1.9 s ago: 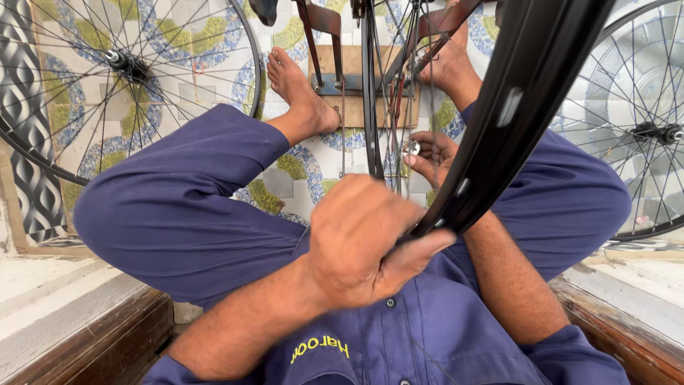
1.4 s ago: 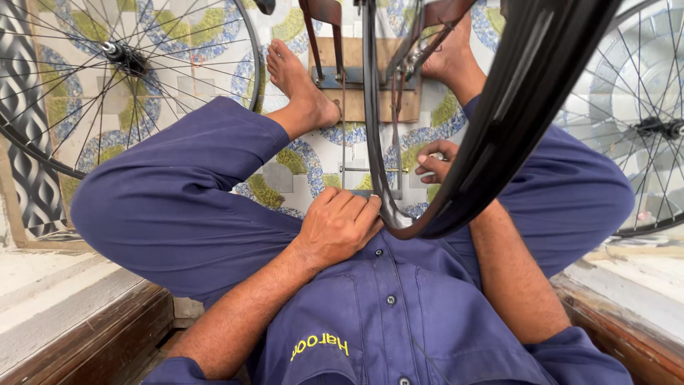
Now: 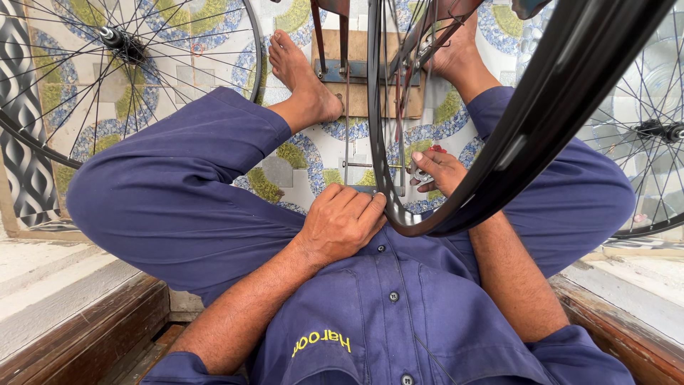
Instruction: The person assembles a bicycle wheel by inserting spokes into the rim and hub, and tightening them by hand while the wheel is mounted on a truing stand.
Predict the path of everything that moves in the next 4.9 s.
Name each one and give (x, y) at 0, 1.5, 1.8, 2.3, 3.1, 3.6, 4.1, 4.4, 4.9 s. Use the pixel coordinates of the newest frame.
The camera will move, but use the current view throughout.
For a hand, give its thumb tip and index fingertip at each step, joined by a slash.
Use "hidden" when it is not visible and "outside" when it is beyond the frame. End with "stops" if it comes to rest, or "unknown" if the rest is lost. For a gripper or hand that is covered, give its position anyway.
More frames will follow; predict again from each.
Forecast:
black spoked bicycle wheel: (481, 112) (481, 110) (484, 99) (477, 102) (478, 96) (482, 97) (474, 95) (479, 91) (483, 80)
round silver spoke wrench: (421, 176) (423, 156) (410, 155) (398, 164) (393, 174) (395, 171) (393, 163) (392, 166) (397, 173)
left hand: (383, 216)/(379, 197) (409, 220)/(394, 194) (390, 129)/(376, 99) (394, 140)/(386, 107) (399, 151)/(387, 113) (391, 136)/(393, 118) (385, 144)/(388, 132) (391, 150)/(389, 139) (401, 177)/(392, 156)
right hand: (417, 153)/(410, 168) (422, 154)/(420, 141) (407, 154)/(408, 142) (401, 153)/(399, 145) (393, 166)/(398, 150) (395, 178)/(394, 158) (394, 166)/(395, 151) (394, 171)/(395, 164) (392, 210)/(403, 197)

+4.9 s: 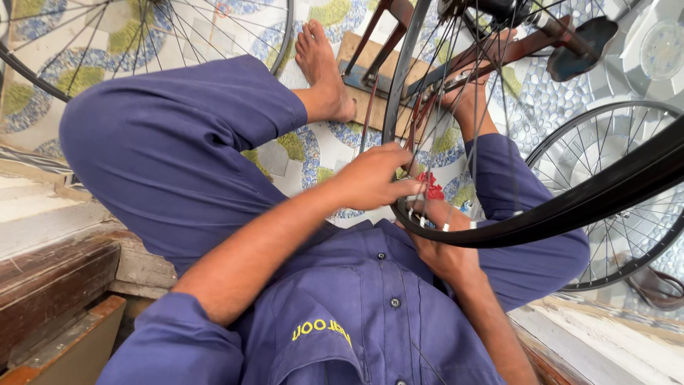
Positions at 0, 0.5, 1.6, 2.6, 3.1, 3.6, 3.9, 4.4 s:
black spoked bicycle wheel: (513, 123) (518, 128) (502, 133) (511, 132) (498, 147) (498, 148) (501, 147) (510, 143)
round silver spoke wrench: (405, 186) (410, 194) (396, 180) (427, 167) (424, 178) stops
left hand: (416, 189)/(410, 169) (413, 172)/(400, 160) (411, 165)/(405, 155) (431, 244)/(428, 221) (386, 226)/(392, 204) (387, 226)/(392, 204) (396, 232)/(398, 202) (417, 248)/(417, 220)
right hand: (399, 219)/(412, 209) (411, 192)/(420, 175) (406, 182)/(407, 169) (432, 169)/(438, 157) (427, 179)/(434, 168) stops

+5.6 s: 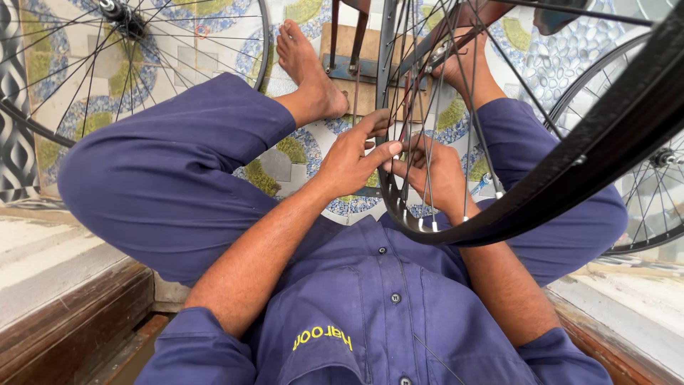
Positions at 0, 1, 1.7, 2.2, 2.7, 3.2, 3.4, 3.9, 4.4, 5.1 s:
black spoked bicycle wheel: (502, 118) (494, 119) (477, 120) (471, 122) (484, 118) (472, 123) (470, 123) (473, 125) stops
round silver spoke wrench: hidden (417, 135) (431, 141) (430, 141) (428, 138) (430, 140) (430, 141) hidden hidden hidden
left hand: (399, 146)/(390, 113) (410, 158)/(399, 128) (382, 215)/(383, 193) (382, 217)/(383, 196) (459, 258)/(430, 211) (378, 216)/(380, 192) (382, 214)/(382, 191) (382, 216)/(384, 193) (381, 212)/(385, 193) (386, 220)/(389, 201)
right hand: (389, 167)/(399, 154) (411, 141)/(411, 125) (430, 141)/(434, 126) (429, 143)/(433, 128) (428, 142)/(433, 127) (428, 142)/(433, 127) (432, 143)/(440, 130) (408, 171)/(409, 164) (405, 177)/(408, 169) (422, 161)/(422, 150)

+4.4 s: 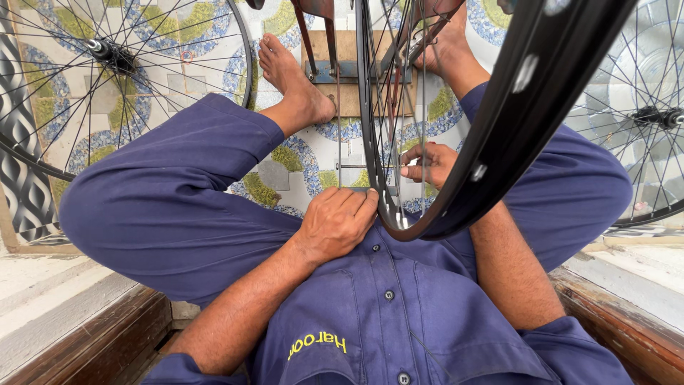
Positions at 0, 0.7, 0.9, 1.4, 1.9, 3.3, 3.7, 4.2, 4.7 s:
black spoked bicycle wheel: (465, 112) (465, 113) (465, 112) (469, 111) (478, 114) (462, 113) (453, 101) stops
round silver spoke wrench: hidden hidden hidden (384, 142) (372, 152) (417, 115) (410, 144) hidden hidden
left hand: (375, 212)/(375, 193) (378, 219)/(377, 201) (377, 220)/(378, 201) (375, 221)/(376, 201) (379, 226)/(378, 206) (355, 199)/(355, 188) (335, 160)/(328, 152) stops
right hand: (401, 172)/(405, 164) (417, 154)/(417, 143) (416, 150)/(416, 142) (385, 151)/(381, 133) (372, 159)/(369, 144) (420, 121)/(425, 109) (407, 144)/(413, 137) (401, 141)/(407, 143) (399, 149)/(402, 167)

